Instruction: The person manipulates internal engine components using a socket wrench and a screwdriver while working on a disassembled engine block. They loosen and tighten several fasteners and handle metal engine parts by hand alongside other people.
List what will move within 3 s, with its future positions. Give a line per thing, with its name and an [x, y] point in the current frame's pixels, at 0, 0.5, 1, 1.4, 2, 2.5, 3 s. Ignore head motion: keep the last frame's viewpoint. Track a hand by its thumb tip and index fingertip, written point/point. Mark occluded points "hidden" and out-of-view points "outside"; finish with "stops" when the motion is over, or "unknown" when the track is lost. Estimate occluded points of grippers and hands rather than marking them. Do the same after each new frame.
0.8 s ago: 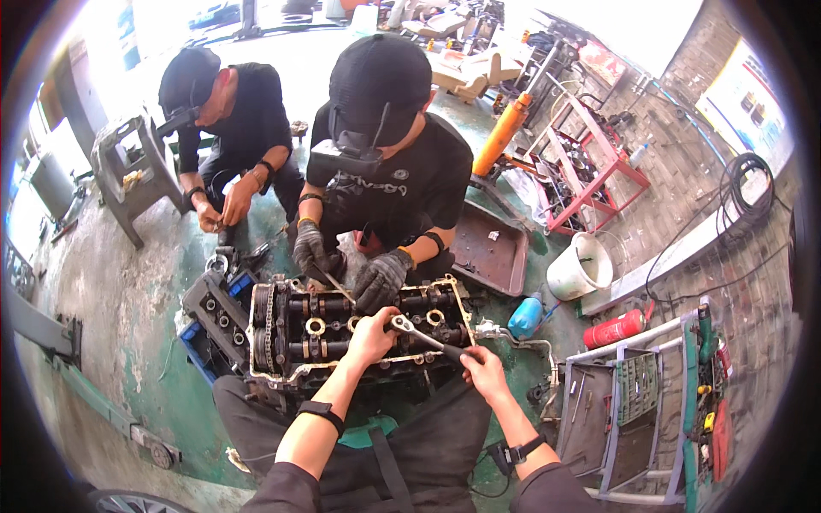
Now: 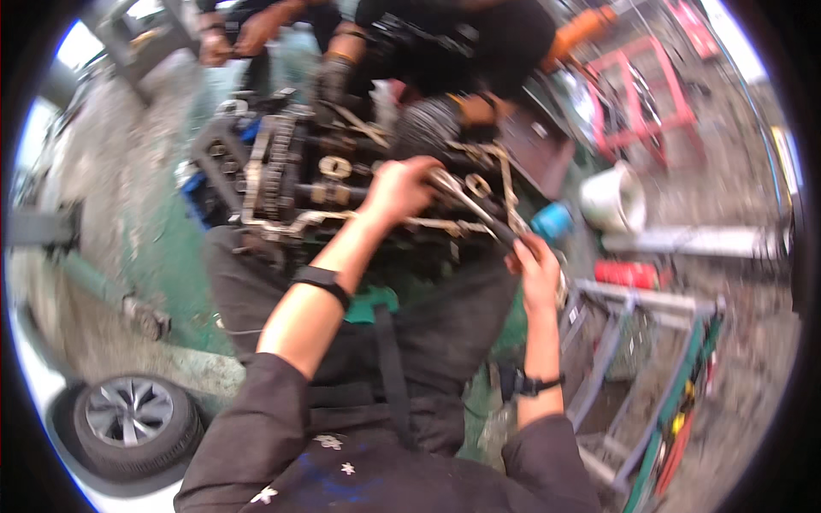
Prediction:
ratchet socket wrench with black handle: [476, 210] [492, 211] [492, 218] [494, 220] [488, 222] [484, 227] [447, 235]
left hand: [433, 186]/[439, 162] [442, 189]/[448, 168] [449, 196]/[461, 168] [449, 196]/[460, 172] [450, 193]/[459, 172] [458, 200]/[464, 174] [450, 193]/[465, 177]
right hand: [519, 240]/[519, 233] [538, 235]/[535, 224] [531, 251]/[531, 241] [531, 253]/[531, 244] [518, 264]/[522, 249] [509, 268]/[515, 254] [426, 287]/[433, 277]

